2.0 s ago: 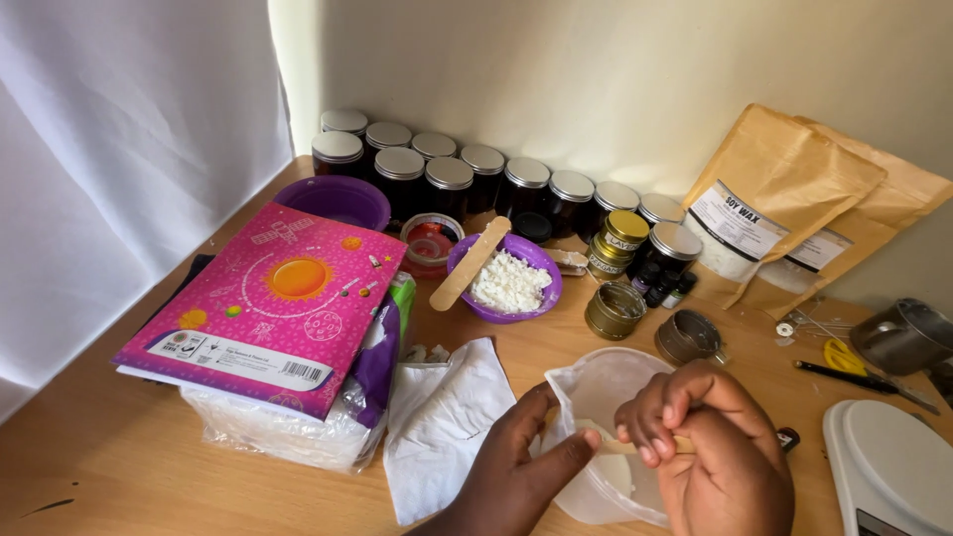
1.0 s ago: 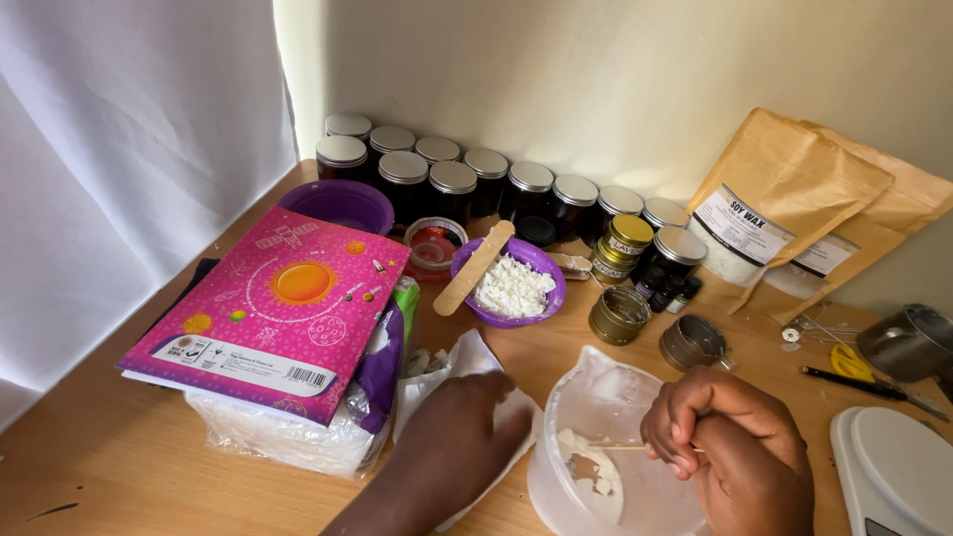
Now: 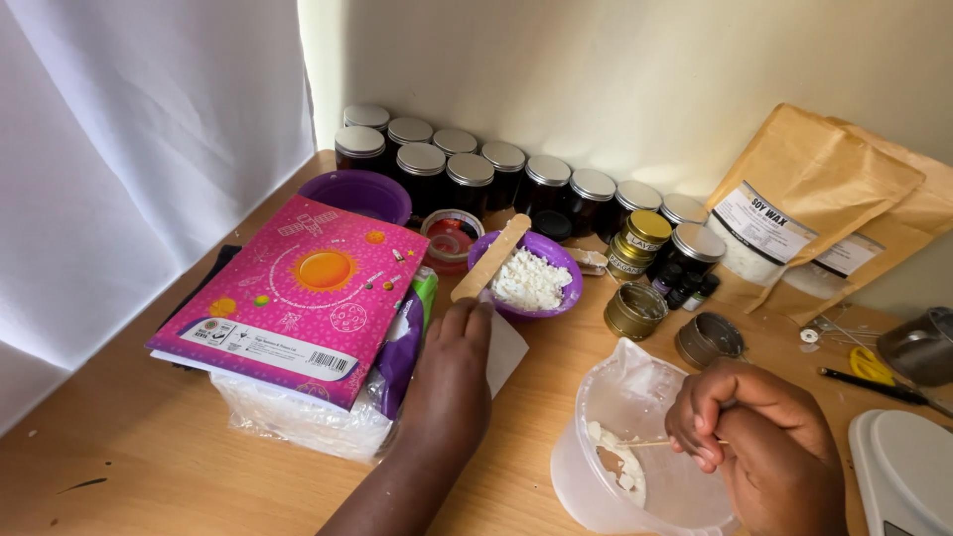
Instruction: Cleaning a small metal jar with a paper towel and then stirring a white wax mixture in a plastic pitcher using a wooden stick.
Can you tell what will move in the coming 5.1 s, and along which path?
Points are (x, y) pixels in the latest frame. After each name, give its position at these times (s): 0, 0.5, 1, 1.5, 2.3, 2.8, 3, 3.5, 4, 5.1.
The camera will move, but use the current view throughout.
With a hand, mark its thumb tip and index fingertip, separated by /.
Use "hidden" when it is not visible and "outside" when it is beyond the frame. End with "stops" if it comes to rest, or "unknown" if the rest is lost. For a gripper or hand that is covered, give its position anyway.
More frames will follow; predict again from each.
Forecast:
translucent plastic pitcher: (637, 444) (637, 444) (637, 444) (634, 415) (626, 419) (633, 410) (626, 409) (619, 397) (581, 342) (566, 333)
wooden stirring stick: (655, 442) (662, 445) (653, 442) (670, 426) (638, 431) (645, 421) (642, 432) (642, 410) (542, 376) (527, 374)
white paper towel: (496, 354) (457, 354) (469, 366) stops
left hand: (458, 367)/(488, 312) (529, 413)/(509, 351) (568, 374)/(546, 375) (613, 514)/(596, 510) (570, 449)/(521, 458) (581, 413)/(520, 442) (561, 414)/(514, 434) (552, 403)/(509, 427) (513, 344)/(507, 389) (495, 340)/(473, 382)
right hand: (708, 431)/(713, 440) (707, 429)/(711, 439) (704, 443)/(715, 453) (722, 412)/(728, 419) (706, 459)/(714, 478) (710, 455)/(713, 462) (701, 457)/(709, 462) (706, 430)/(698, 438) (702, 362)/(691, 352) (627, 374)/(614, 347)

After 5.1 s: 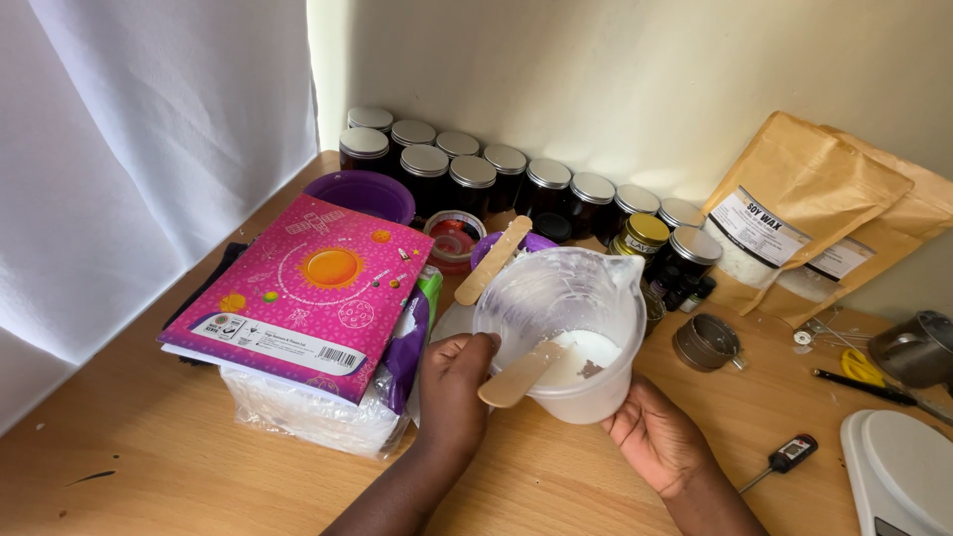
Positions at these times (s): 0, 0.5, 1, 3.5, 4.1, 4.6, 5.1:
translucent plastic pitcher: (563, 332) (601, 380) (615, 378) stops
wooden stirring stick: (524, 372) (563, 410) (653, 418) (653, 418) (653, 418) (653, 418) (647, 411)
left hand: (493, 338)/(471, 379) (540, 364)/(512, 412) (533, 370)/(522, 363) (259, 185)/(250, 196) (501, 150)/(516, 227) (551, 369)/(529, 327) (575, 365)/(552, 358)
right hand: (622, 373)/(610, 347) (659, 362)/(665, 349) (778, 357)/(788, 352) unknown

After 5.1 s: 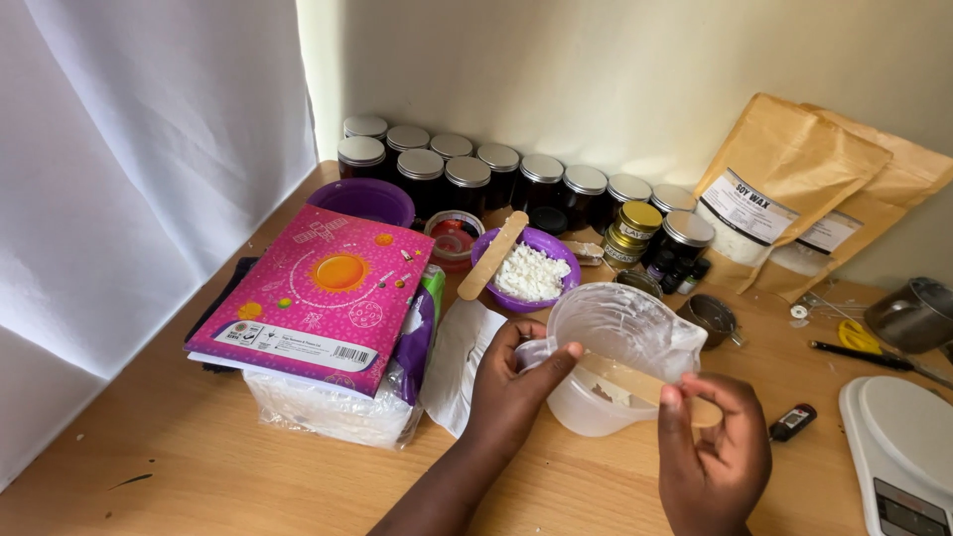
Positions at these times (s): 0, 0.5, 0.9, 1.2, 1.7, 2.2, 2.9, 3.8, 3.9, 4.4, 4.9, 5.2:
translucent plastic pitcher: (614, 357) (617, 382) (620, 401) (624, 406) (620, 401) (621, 401) (626, 397) (624, 397) stops
wooden stirring stick: (648, 387) (649, 387) (658, 418) (632, 412) (645, 411) (630, 417) (654, 419) (662, 424) (659, 425) (649, 417) (651, 405) (647, 402)
left hand: (578, 349)/(556, 344) (551, 373)/(571, 351) (550, 390)/(584, 351) (546, 395)/(584, 347) (547, 390)/(586, 345) (550, 392)/(577, 379) (573, 375)/(575, 330) (550, 374)/(537, 391) (551, 374)/(540, 392) (554, 374)/(556, 390) (555, 376)/(563, 388) (555, 376)/(563, 388)
right hand: (672, 390)/(688, 382) (664, 406)/(687, 387) (681, 455)/(703, 429) (663, 440)/(670, 422) (670, 427)/(691, 423) (651, 435)/(679, 446) (672, 428)/(713, 436) (691, 447)/(727, 432) (681, 437)/(716, 425) (664, 432)/(697, 442) (668, 419)/(694, 432) (665, 412)/(697, 424)

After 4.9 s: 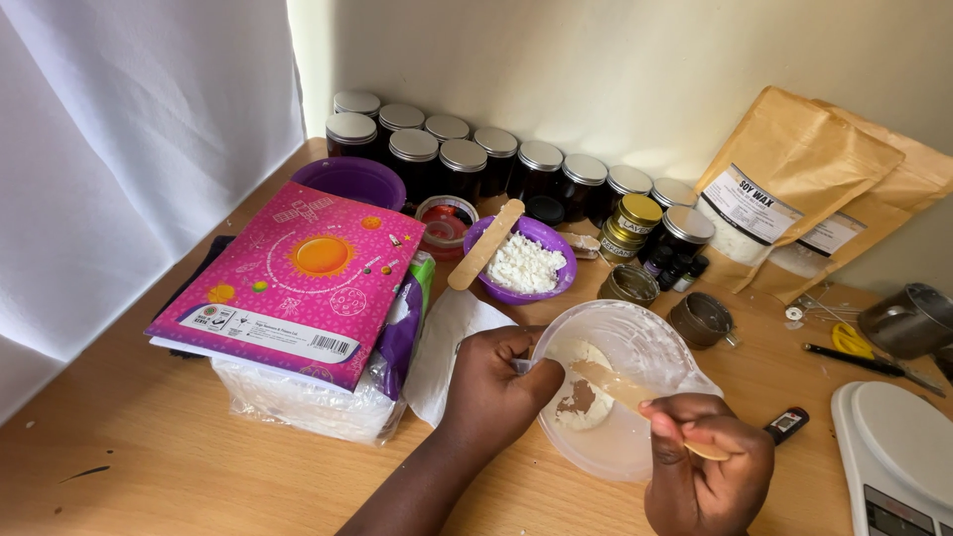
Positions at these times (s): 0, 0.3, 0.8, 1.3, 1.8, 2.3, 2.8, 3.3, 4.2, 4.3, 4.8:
wooden stirring stick: (648, 405) (645, 401) (640, 400) (635, 405) (650, 420) (630, 422) (606, 428) (631, 407) (624, 387) stops
left hand: (547, 370)/(556, 383) (547, 371)/(555, 384) (547, 372)/(554, 384) (545, 369)/(549, 381) (545, 372)/(545, 383) (541, 373)/(535, 383) (542, 367)/(527, 380) (539, 371)/(542, 384) (546, 376)/(574, 380) stops
right hand: (665, 420)/(693, 435) (662, 412)/(696, 427) (652, 413)/(683, 428) (642, 420)/(672, 433) (670, 422)/(699, 440) (630, 426)/(672, 446) (599, 433)/(637, 447) (633, 425)/(670, 439) (624, 402)/(657, 409) stops

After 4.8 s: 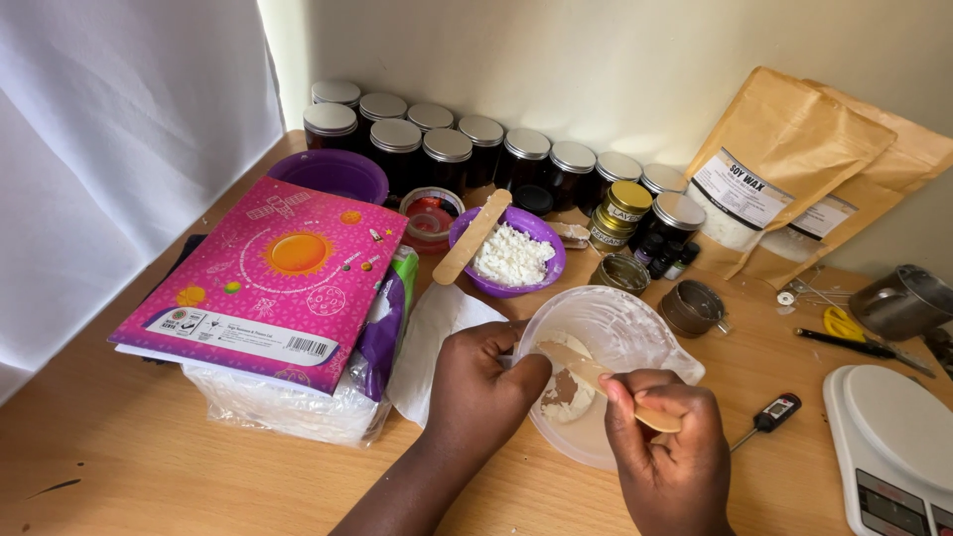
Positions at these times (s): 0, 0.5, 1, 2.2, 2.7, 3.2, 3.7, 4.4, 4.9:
wooden stirring stick: (608, 384) (633, 417) (628, 408) (620, 401) (637, 427) (598, 408) (628, 435) (629, 442) (608, 441)
left hand: (533, 369)/(555, 379) (526, 369)/(517, 383) (527, 364)/(524, 376) (527, 366)/(540, 376) (522, 369)/(519, 381) (525, 360)/(491, 376) (521, 369)/(507, 381) (527, 369)/(523, 384) (520, 372)/(511, 383)
right hand: (615, 397)/(645, 405) (643, 424)/(668, 440) (643, 409)/(669, 427) (633, 399)/(661, 418) (660, 425)/(687, 446) (600, 419)/(615, 435) (644, 432)/(671, 438) (654, 425)/(674, 440) (615, 437)/(646, 452)

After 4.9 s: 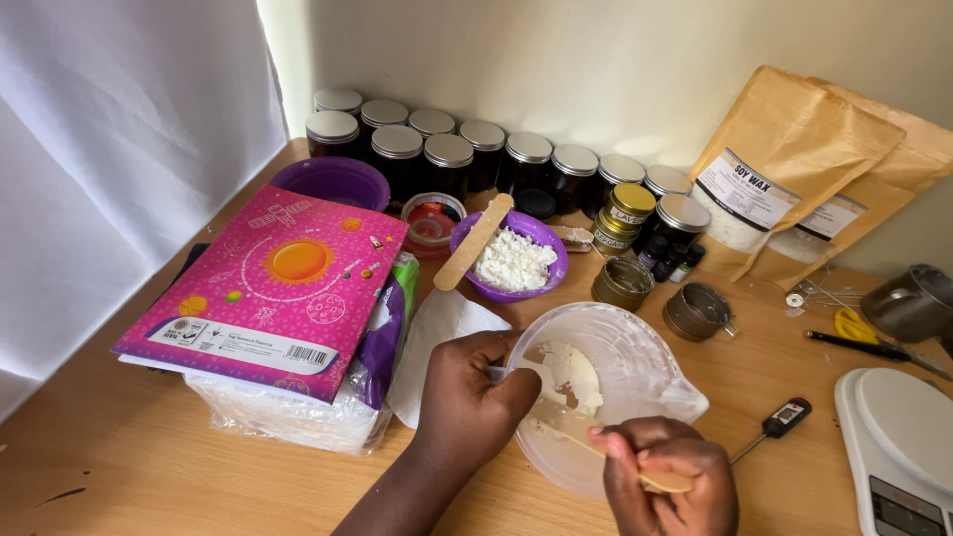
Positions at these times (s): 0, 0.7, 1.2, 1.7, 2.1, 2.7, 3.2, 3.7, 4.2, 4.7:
translucent plastic pitcher: (596, 398) (599, 404) (594, 397) (593, 393) (590, 392) (575, 373) (580, 390) (585, 395) (590, 397) (589, 404)
wooden stirring stick: (608, 453) (645, 433) (633, 429) (625, 429) (640, 413) (618, 393) (640, 405) (642, 411) (603, 417) (633, 427)
left hand: (518, 381)/(509, 392) (521, 385)/(523, 394) (522, 379)/(512, 391) (518, 377)/(490, 391) (520, 383)/(526, 398) (518, 369)/(535, 363) (507, 374)/(499, 389) (513, 379)/(500, 393) (517, 375)/(486, 392) (519, 385)/(526, 391)
right hand: (615, 448)/(647, 464) (666, 437)/(698, 454) (645, 430)/(678, 453) (628, 436)/(660, 449) (655, 416)/(680, 442) (630, 409)/(654, 424) (663, 422)/(686, 384) (683, 415)/(675, 404) (634, 439)/(615, 436) (675, 429)/(653, 433)

